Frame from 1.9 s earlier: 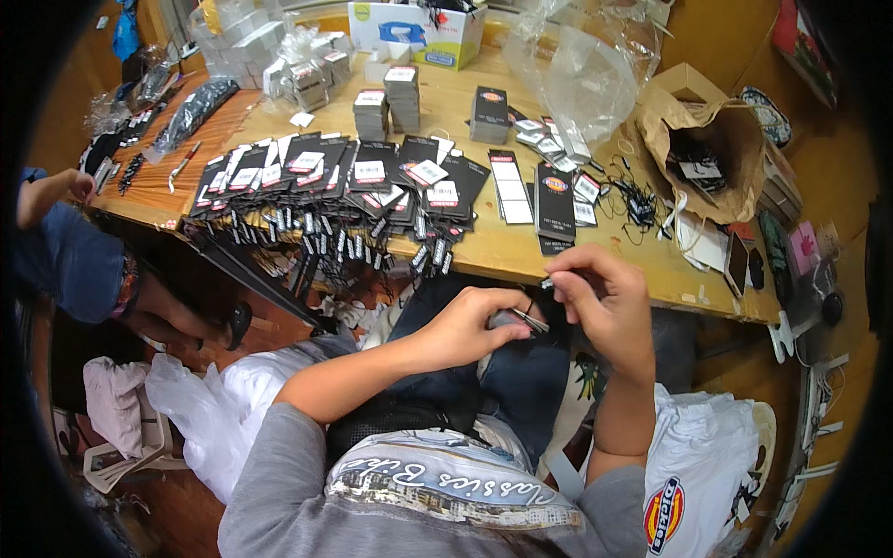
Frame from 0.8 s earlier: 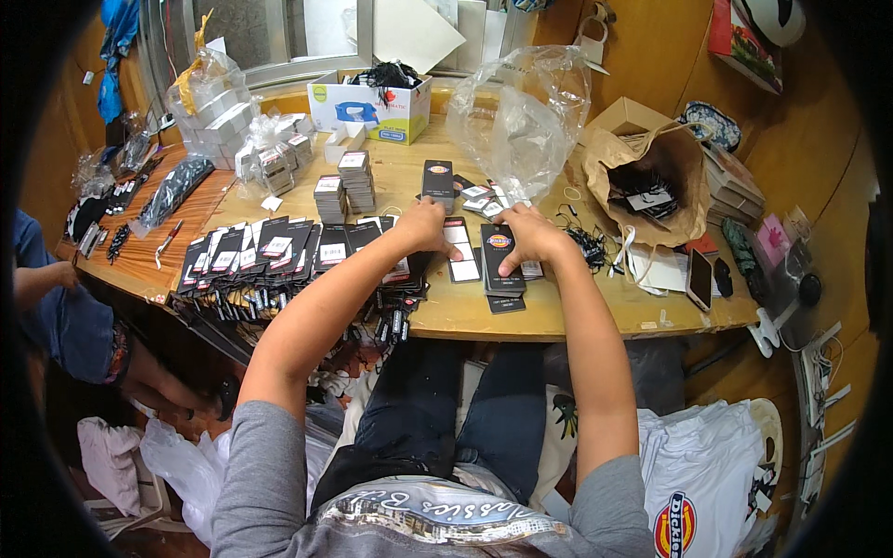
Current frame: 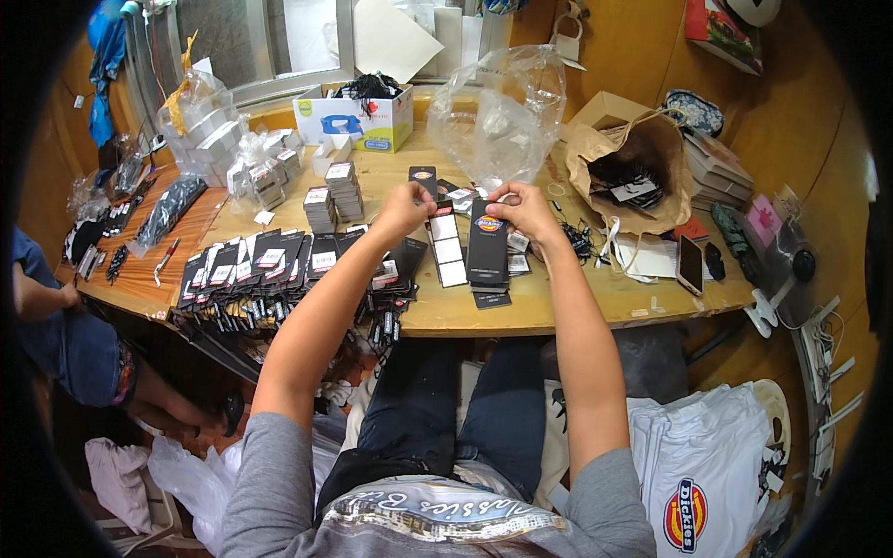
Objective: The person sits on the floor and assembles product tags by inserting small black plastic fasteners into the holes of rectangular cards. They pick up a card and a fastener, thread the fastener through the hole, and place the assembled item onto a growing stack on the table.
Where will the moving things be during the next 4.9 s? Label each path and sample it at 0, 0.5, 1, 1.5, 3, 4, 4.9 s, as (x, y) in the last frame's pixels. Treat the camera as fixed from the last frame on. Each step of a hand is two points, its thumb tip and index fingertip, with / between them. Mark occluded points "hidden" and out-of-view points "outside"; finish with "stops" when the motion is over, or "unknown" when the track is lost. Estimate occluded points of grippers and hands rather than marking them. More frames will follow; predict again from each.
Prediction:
black Dickies card: (487, 243) (491, 238) (456, 254) (463, 258) (472, 349) (459, 420) (444, 377)
long white label card: (446, 247) (461, 251) (453, 305) (462, 310) (440, 372) (424, 436) hidden
small barcode tag: hidden hidden (520, 239) (520, 229) (487, 333) (480, 405) (472, 371)
black string fastener: hidden hidden hidden hidden (564, 306) (514, 378) (490, 373)
left hand: (434, 206)/(428, 204) (460, 193)/(456, 189) (448, 225)/(448, 209) (455, 235)/(458, 225) (473, 330)/(484, 311) (470, 402)/(481, 390) (458, 378)/(451, 356)
right hand: (488, 209)/(492, 203) (487, 179)/(492, 181) (517, 247)/(529, 235) (524, 215)/(528, 209) (580, 309)/(579, 303) (557, 370)/(555, 367) (479, 380)/(488, 378)

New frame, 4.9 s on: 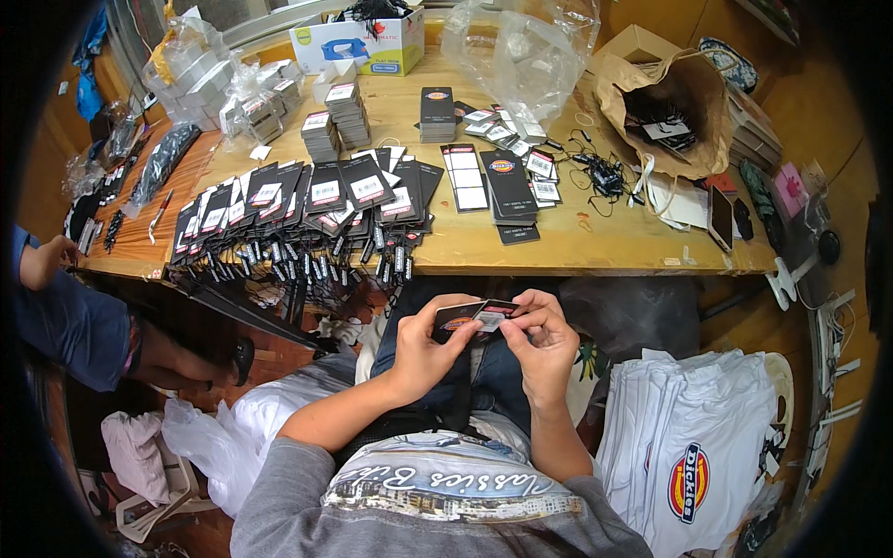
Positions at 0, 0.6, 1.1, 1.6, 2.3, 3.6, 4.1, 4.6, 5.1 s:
black Dickies card: (460, 322) (475, 332) (485, 342) (496, 329) (498, 347) (475, 351) (480, 356) (463, 369) (480, 347)
long white label card: hidden hidden (485, 376) (475, 366) (462, 352) (462, 365) (443, 376) (422, 386) (505, 305)
small barcode tag: (493, 317) (498, 324) (503, 330) (499, 335) hidden hidden hidden hidden (468, 347)
black string fastener: (513, 319) hidden hidden hidden hidden (485, 346) (481, 345) (477, 343) (511, 341)
left hand: (477, 324)/(470, 299) (479, 334)/(488, 315) (478, 344)/(492, 302) (475, 342)/(492, 310) (463, 327)/(460, 303) (473, 337)/(465, 314) (466, 353)/(463, 349) (438, 300)/(421, 289) (465, 329)/(464, 314)
right hand: (501, 326)/(511, 324) (506, 325)/(515, 325) (514, 320)/(524, 319) (508, 331)/(522, 328) (499, 343)/(513, 339) (484, 353)/(496, 345) (489, 367)/(502, 360) (493, 363)/(504, 357) (507, 347)/(503, 335)

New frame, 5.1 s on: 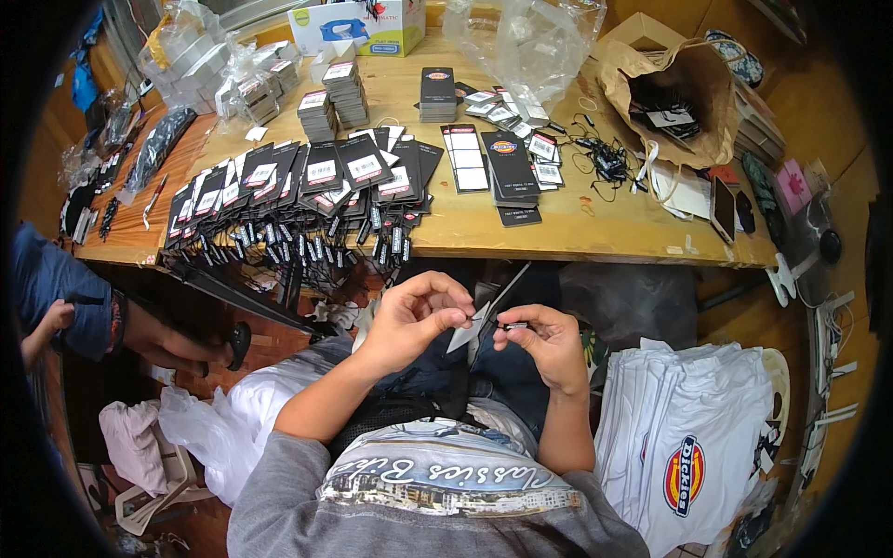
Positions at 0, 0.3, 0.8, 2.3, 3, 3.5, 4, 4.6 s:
black Dickies card: (479, 332) (477, 340) (472, 349) (497, 274) (328, 156) (318, 159) stops
long white label card: (505, 289) hidden hidden hidden (322, 118) (335, 128) stops
small barcode tag: (466, 332) (463, 356) hidden hidden hidden (347, 163) stops
black string fastener: (511, 326) (502, 332) (497, 333) (516, 265) hidden hidden hidden hidden
black Dickies card: (511, 165) (511, 165) (511, 165) (511, 165) (511, 165) (507, 166) (505, 141) (496, 127)
long white label card: (466, 158) (466, 158) (466, 158) (466, 158) (466, 158) (466, 162) (459, 128) (483, 82)
left hand: (464, 313)/(463, 297) (482, 328)/(478, 287) (479, 327)/(479, 292) (510, 310)/(503, 240) (360, 162)/(370, 165) (470, 174)/(448, 134) (457, 110)/(442, 95) (489, 94)/(482, 86)
right hand: (506, 333)/(502, 320) (499, 338)/(505, 324) (495, 337)/(501, 328) (527, 264)/(527, 253) (393, 341)/(383, 315) (518, 182)/(496, 130) (508, 116)/(512, 102) (511, 93)/(515, 88)

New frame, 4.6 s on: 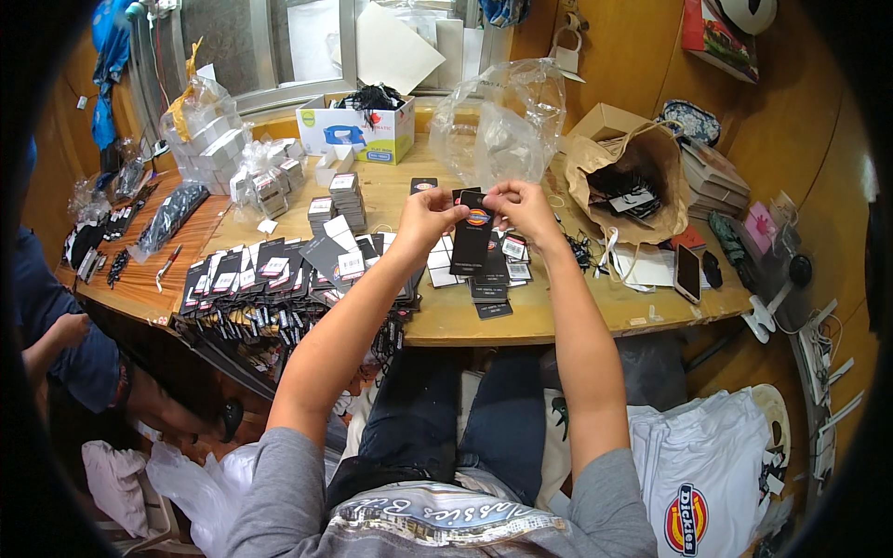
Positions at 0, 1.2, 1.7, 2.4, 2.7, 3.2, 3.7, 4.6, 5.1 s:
black Dickies card: (473, 234) (474, 257) (461, 274) (431, 383) (443, 408) (433, 390) (426, 377) (449, 375) (458, 382)
long white label card: (462, 197) (458, 294) (440, 309) (410, 408) (419, 431) (424, 424) hidden hidden hidden
small barcode tag: hidden (483, 226) (476, 240) (447, 362) (458, 388) (436, 366) (454, 377) (472, 377) hidden
black string fastener: hidden hidden (550, 177) (550, 345) (526, 359) (509, 368) hidden hidden hidden
left hand: (467, 206)/(462, 198) (477, 219)/(477, 216) (470, 237)/(473, 228) (441, 356)/(447, 346) (452, 383)/(458, 378) (431, 365)/(433, 363) (445, 378)/(430, 362) (438, 386)/(442, 361) (438, 395)/(459, 367)
right hand: (485, 203)/(489, 197) (521, 205)/(527, 214) (552, 180)/(548, 180) (563, 344)/(559, 338) (571, 348)/(567, 346) (520, 365)/(521, 356) (466, 380)/(473, 378) stops

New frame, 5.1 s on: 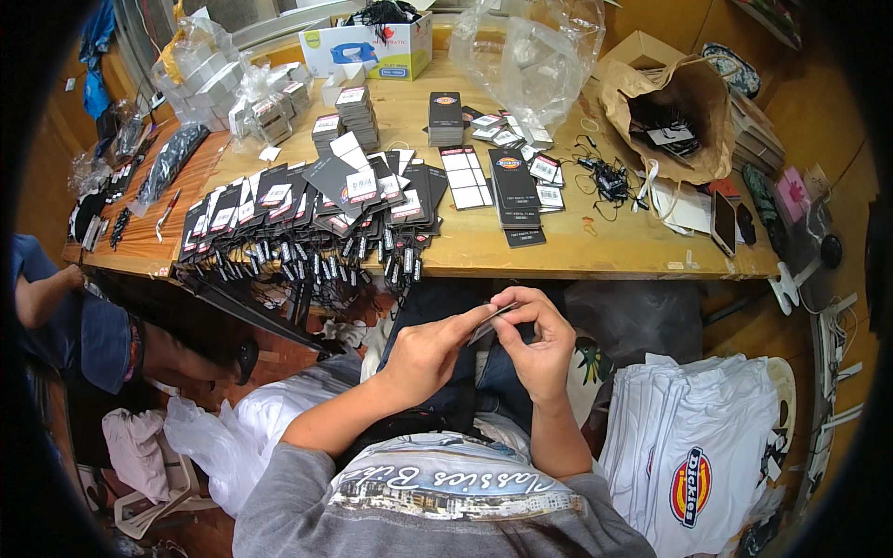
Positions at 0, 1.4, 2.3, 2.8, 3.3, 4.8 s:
black Dickies card: (484, 322) (491, 326) (454, 360) (479, 351) (479, 363) (543, 303)
long white label card: hidden (480, 326) (449, 348) (468, 354) (471, 370) (546, 307)
black string fastener: hidden hidden (464, 327) (519, 326) (493, 340) (589, 265)
left hand: (460, 336)/(485, 305) (457, 339)/(474, 322) (427, 303)/(422, 305) (445, 307)/(454, 302) (479, 340)/(466, 329) (485, 330)/(467, 287)
right hand: (495, 323)/(505, 317) (486, 334)/(502, 327) (474, 347)/(477, 342) (516, 328)/(507, 324) (510, 333)/(500, 331) (598, 247)/(591, 263)

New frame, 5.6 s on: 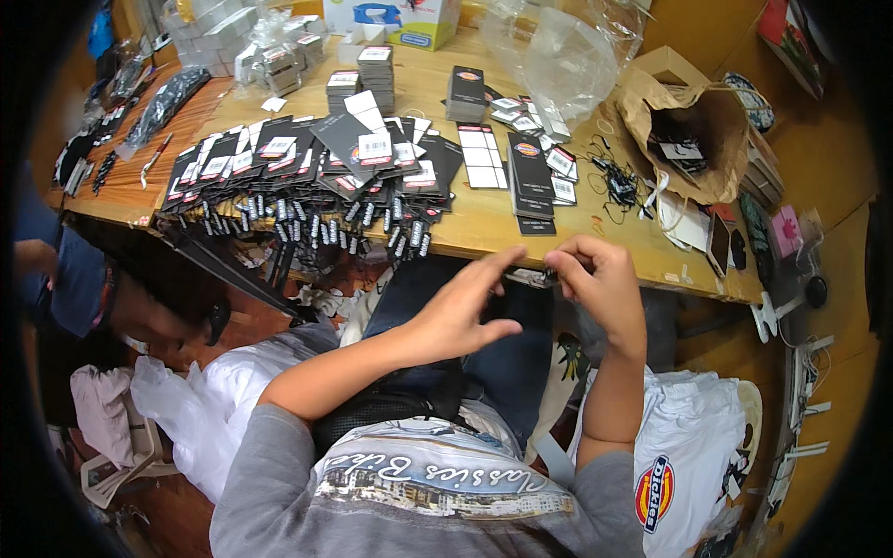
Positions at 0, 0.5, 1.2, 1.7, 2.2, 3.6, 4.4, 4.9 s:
black Dickies card: (525, 279) (314, 147) (280, 135) (291, 147) stops
small barcode tag: hidden (326, 161) (299, 158) (286, 156) stops
black string fastener: (551, 275) (363, 260) hidden hidden hidden hidden hidden hidden
black Dickies card: (532, 170) (532, 170) (532, 170) (533, 170) (535, 170) (500, 144) (533, 172) (523, 183)
long white label card: (483, 156) (483, 156) (483, 156) (483, 156) (484, 160) (470, 196) (505, 217) (496, 231)
small barcode tag: hidden hidden hidden hidden hidden (558, 160) (533, 136) (526, 148)
left hand: (511, 320)/(520, 255) (314, 194)/(330, 168) (320, 145)/(322, 120) (402, 159)/(400, 133) (472, 185)/(458, 125) (495, 106)/(496, 109) (536, 127)/(534, 125) (525, 139)/(526, 136)
right hand: (552, 258)/(553, 265) (386, 297)/(392, 277) (393, 125)/(399, 107) (482, 131)/(481, 121) (529, 186)/(521, 134) (561, 153)/(573, 150) (583, 145)/(585, 141) (589, 155)/(587, 152)

